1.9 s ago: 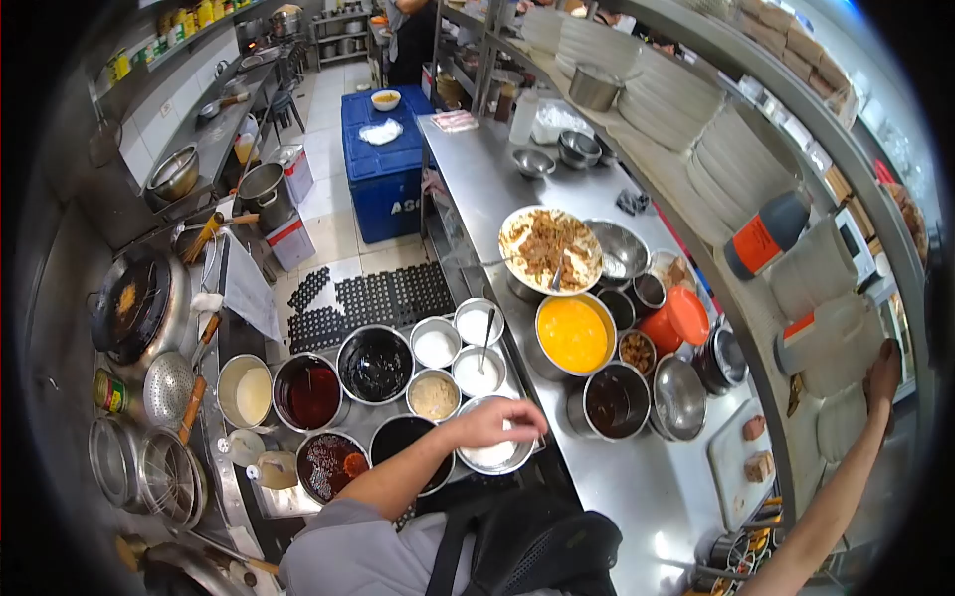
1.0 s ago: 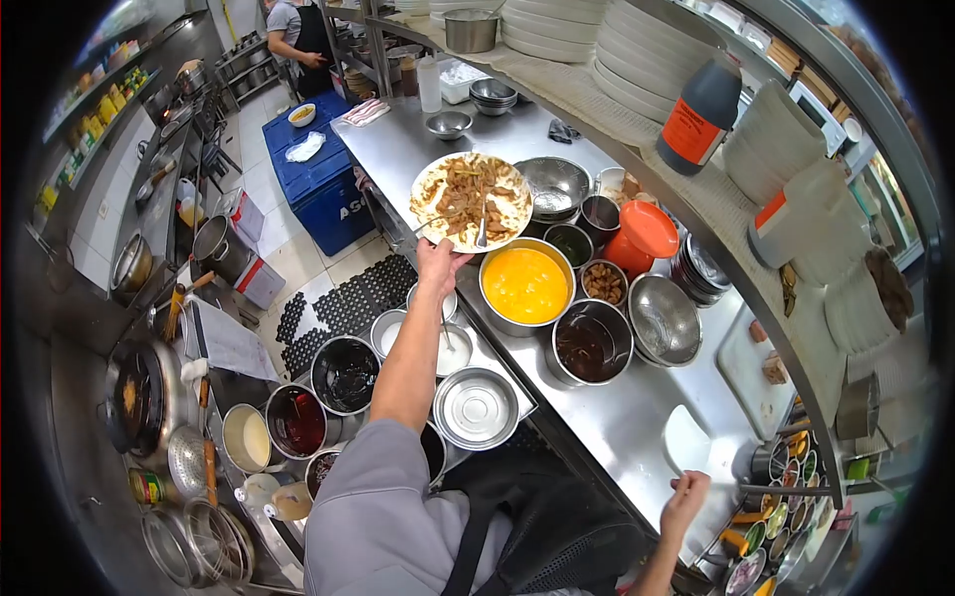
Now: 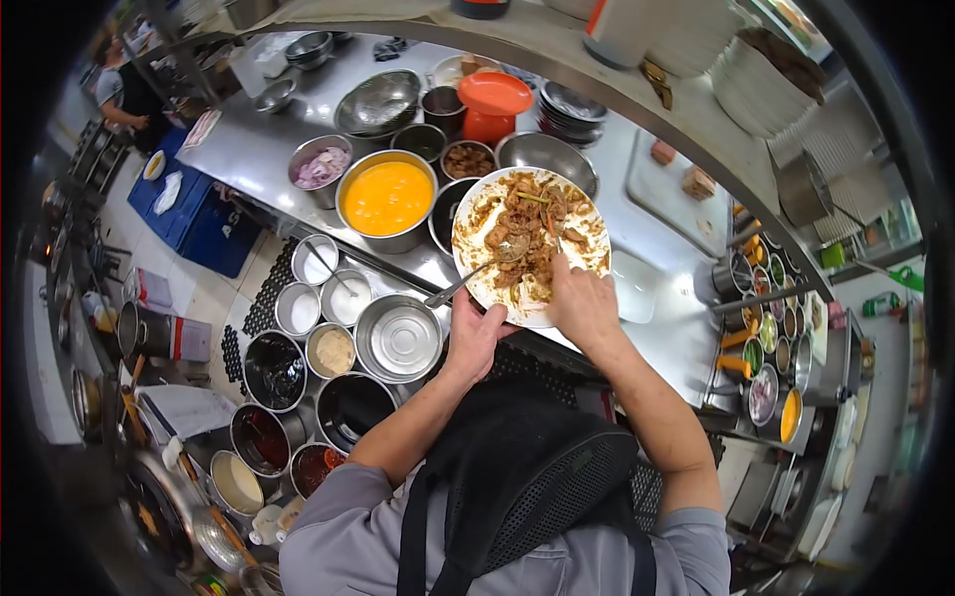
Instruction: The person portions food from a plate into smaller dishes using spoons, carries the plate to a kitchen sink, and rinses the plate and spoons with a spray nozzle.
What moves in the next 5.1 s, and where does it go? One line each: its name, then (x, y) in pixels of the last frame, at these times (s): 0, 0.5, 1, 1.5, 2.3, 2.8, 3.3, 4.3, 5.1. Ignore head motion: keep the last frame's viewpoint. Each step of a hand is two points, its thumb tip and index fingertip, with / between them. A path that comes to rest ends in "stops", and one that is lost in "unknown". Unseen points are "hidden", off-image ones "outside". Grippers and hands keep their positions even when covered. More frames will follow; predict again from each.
large round white plate: (531, 246) (597, 291) (626, 302) (634, 303) (642, 299) (642, 307) (642, 310) (626, 305) (629, 295)
metal spoon: (554, 234) (634, 270) (670, 305) (663, 339) (678, 317) (687, 301) (694, 324) (691, 308) (673, 315)
metal spoon: (473, 274) (520, 291) (543, 298) (549, 308) (565, 310) (564, 319) (565, 331) (553, 326) (556, 317)
left hand: (503, 306)/(487, 273) (537, 327)/(532, 296) (557, 331)/(544, 304) (569, 337)/(556, 309) (573, 334)/(561, 309) (572, 344)/(559, 317) (576, 356)/(561, 323) (567, 346)/(553, 327) (567, 338)/(553, 319)
right hand: (553, 291)/(561, 278) (659, 304)/(654, 290) (676, 329)/(670, 318) (665, 352)/(661, 344) (686, 335)/(679, 324) (679, 324)/(678, 315) (689, 342)/(686, 336) (693, 328)/(690, 324) (666, 341)/(665, 330)

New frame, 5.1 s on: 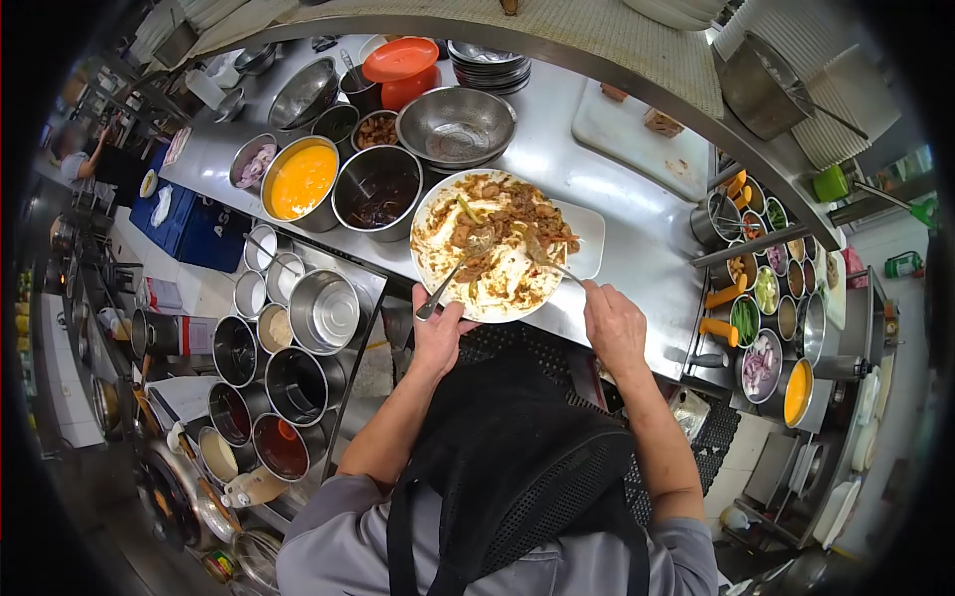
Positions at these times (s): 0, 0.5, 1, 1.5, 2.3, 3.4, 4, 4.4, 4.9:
large round white plate: (488, 246) (479, 246) (479, 252) (485, 273) (494, 277) (480, 252) (491, 249) (492, 254) (456, 288)
metal spoon: (557, 267) (571, 248) (567, 247) (564, 250) (579, 255) (636, 264) (586, 248) (575, 254) (564, 264)
metal spoon: (448, 279) (443, 275) (439, 279) (436, 290) (446, 286) (432, 275) (446, 273) (444, 279) (415, 308)
left hand: (462, 302)/(447, 281) (453, 302)/(438, 284) (447, 307)/(433, 281) (435, 320)/(429, 285) (443, 314)/(440, 285) (433, 308)/(426, 274) (450, 307)/(439, 273) (449, 308)/(439, 277) (416, 341)/(407, 308)
right hand: (593, 302)/(590, 287) (605, 288)/(605, 273) (603, 282)/(601, 269) (609, 282)/(600, 266) (621, 290)/(616, 276) (653, 299)/(653, 293) (611, 286)/(612, 275) (608, 295)/(606, 286) (605, 299)/(602, 291)

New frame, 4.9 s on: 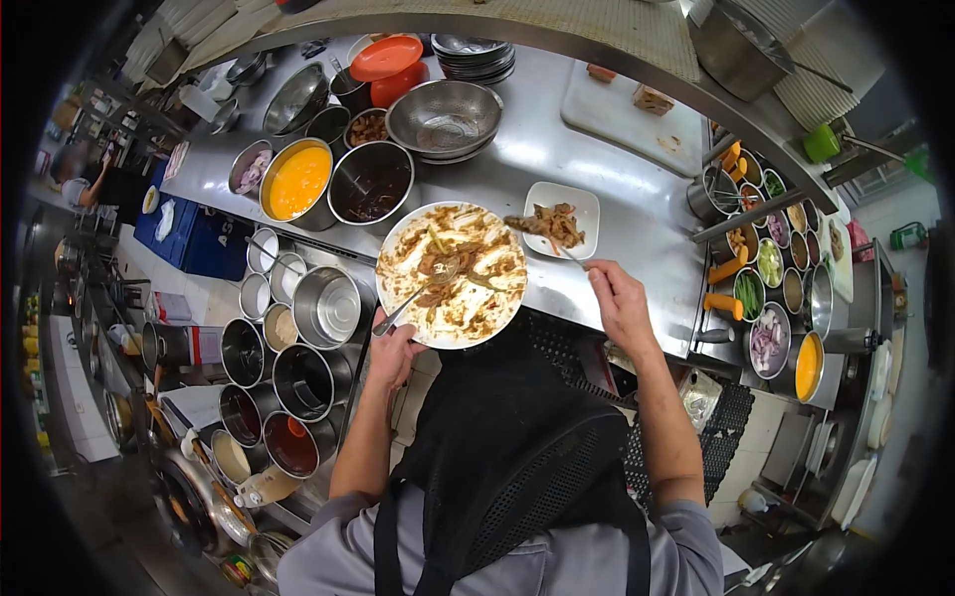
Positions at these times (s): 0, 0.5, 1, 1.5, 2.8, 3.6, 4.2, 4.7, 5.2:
large round white plate: (451, 274) (460, 260) (459, 257) (456, 256) (459, 266) (706, 284) (753, 345) (652, 302) (645, 278)
metal spoon: (554, 241) (543, 241) (504, 229) (502, 247) (508, 256) (769, 344) (764, 382) (678, 348) (662, 308)
metal spoon: (412, 297) (426, 286) (421, 284) (412, 276) (406, 285) (660, 266) (725, 319) (607, 302) (616, 286)
left hand: (414, 328)/(404, 297) (430, 311)/(422, 291) (404, 301)/(406, 305) (386, 304)/(382, 300) (424, 310)/(419, 288) (664, 290)/(665, 272) (728, 340)/(728, 323) (617, 324)/(612, 301) (621, 315)/(613, 302)
right hand: (597, 273)/(594, 266) (578, 269)/(575, 265) (534, 253)/(534, 248) (528, 255)/(527, 249) (536, 264)/(531, 255) (767, 391)/(767, 381) (755, 429)/(754, 421) (683, 386)/(682, 372) (672, 348)/(672, 333)

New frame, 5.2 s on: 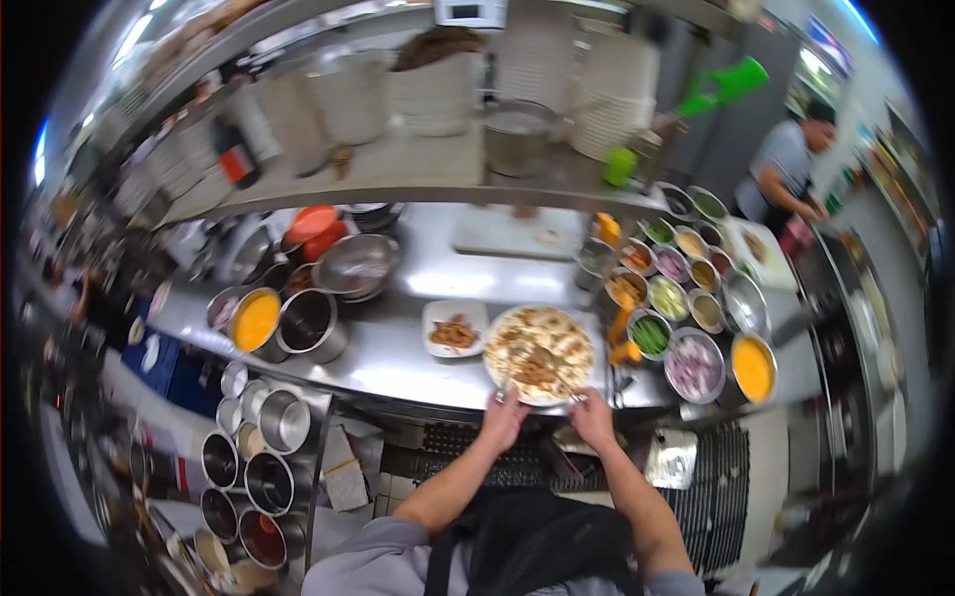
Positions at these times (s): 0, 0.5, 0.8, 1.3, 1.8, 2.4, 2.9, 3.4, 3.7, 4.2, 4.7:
metal spoon: (557, 374) (557, 369) (560, 366) (562, 365) (562, 367) (565, 366) (565, 364) (564, 363) (574, 355) (558, 334) (587, 357)
small square white dish: hidden hidden hidden hidden (353, 70) (355, 72) (354, 63) (326, 88) (351, 275) (372, 353) (373, 352)
left hand: (513, 389)/(511, 382) (351, 106)/(352, 93) (362, 65)/(352, 65) (363, 52)/(353, 43) (333, 70)/(318, 56) (338, 68)/(338, 59) (337, 30)/(333, 27) (296, 58)/(295, 62) (316, 270)/(311, 265) (352, 375)/(346, 375) (514, 370)/(503, 369)
right hand: (578, 405)/(575, 393) (575, 401)/(574, 391) (579, 400)/(577, 386) (584, 400)/(580, 386) (586, 401)/(582, 387) (587, 400)/(585, 387) (587, 395)/(584, 386) (589, 395)/(585, 383) (598, 390)/(595, 374) (586, 366)/(581, 348) (609, 391)/(605, 372)

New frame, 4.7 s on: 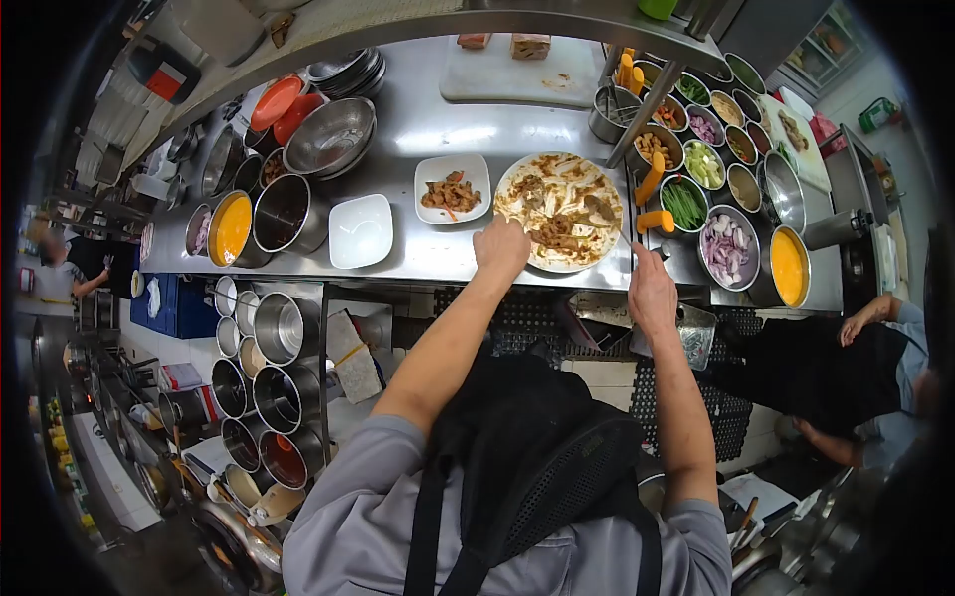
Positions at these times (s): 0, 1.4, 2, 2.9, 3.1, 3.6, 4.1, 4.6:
metal spoon: (615, 226) (564, 228) (377, 227) (373, 225) (377, 223) (391, 222) (473, 187) (587, 235)
metal spoon: (515, 216) (532, 230) (340, 246) (325, 249) (323, 249) (325, 249) (385, 221) (546, 224)
left hand: (526, 237)/(512, 235) (538, 261)/(538, 242) (338, 277)/(339, 268) (321, 279)/(322, 274) (318, 280)/(319, 271) (320, 279)/(318, 279) (376, 259)/(386, 268) (542, 255)/(530, 259)
right hand: (640, 271)/(636, 246) (593, 263)/(583, 253) (400, 244)/(387, 227) (405, 248)/(385, 231) (407, 246)/(388, 229) (421, 246)/(405, 228) (504, 230)/(496, 214) (597, 268)/(606, 258)

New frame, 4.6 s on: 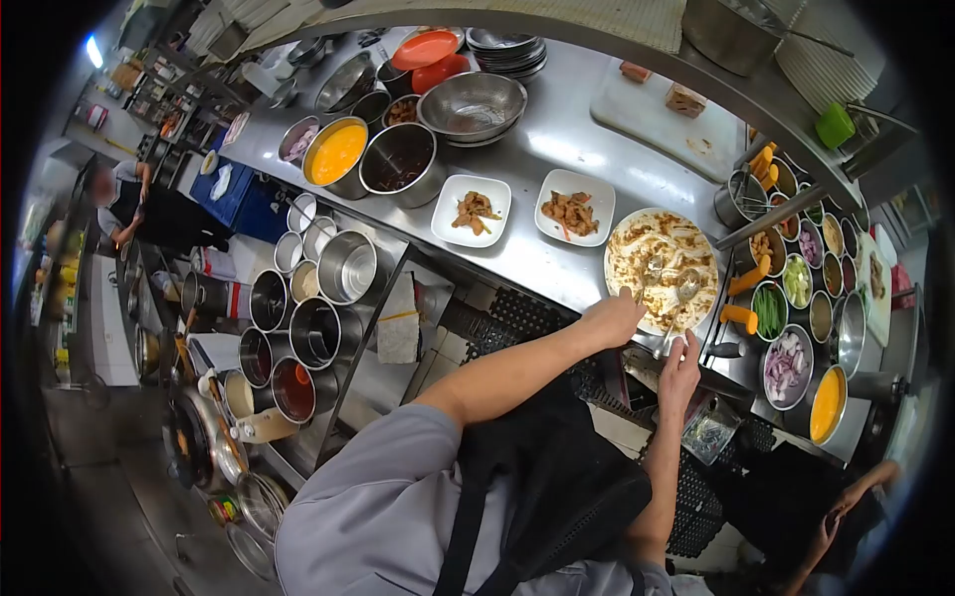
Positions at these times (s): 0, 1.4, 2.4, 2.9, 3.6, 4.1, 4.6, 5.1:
large round white plate: (661, 270) (661, 270) (661, 270) (661, 270) (660, 272) (658, 277) (707, 436) (730, 543)
metal spoon: (679, 305) hidden (666, 301) (666, 301) (666, 301) (657, 310) (697, 479) (711, 565)
metal spoon: (649, 280) hidden (640, 294) (640, 294) (640, 294) (632, 301) (672, 455) (705, 545)
small square white dish: (575, 207) (575, 207) (575, 207) (575, 207) (575, 206) (520, 209) (519, 247) (695, 349)
small square white dish: (472, 210) (620, 348) (758, 426) hidden hidden hidden hidden hidden
left hand: (637, 309)/(623, 307) (563, 352)/(574, 334) (536, 312)/(543, 322) (531, 326)/(535, 328) (547, 222)/(547, 216) (484, 231)/(486, 216) (475, 279)/(478, 257) (646, 368)/(658, 347)
right hand: (680, 341)/(688, 335) (607, 400)/(611, 383) (752, 433)/(749, 428) (761, 406)/(757, 397) (680, 333)/(673, 323) (663, 343)/(668, 324) (685, 514)/(696, 488) (688, 587)/(698, 575)

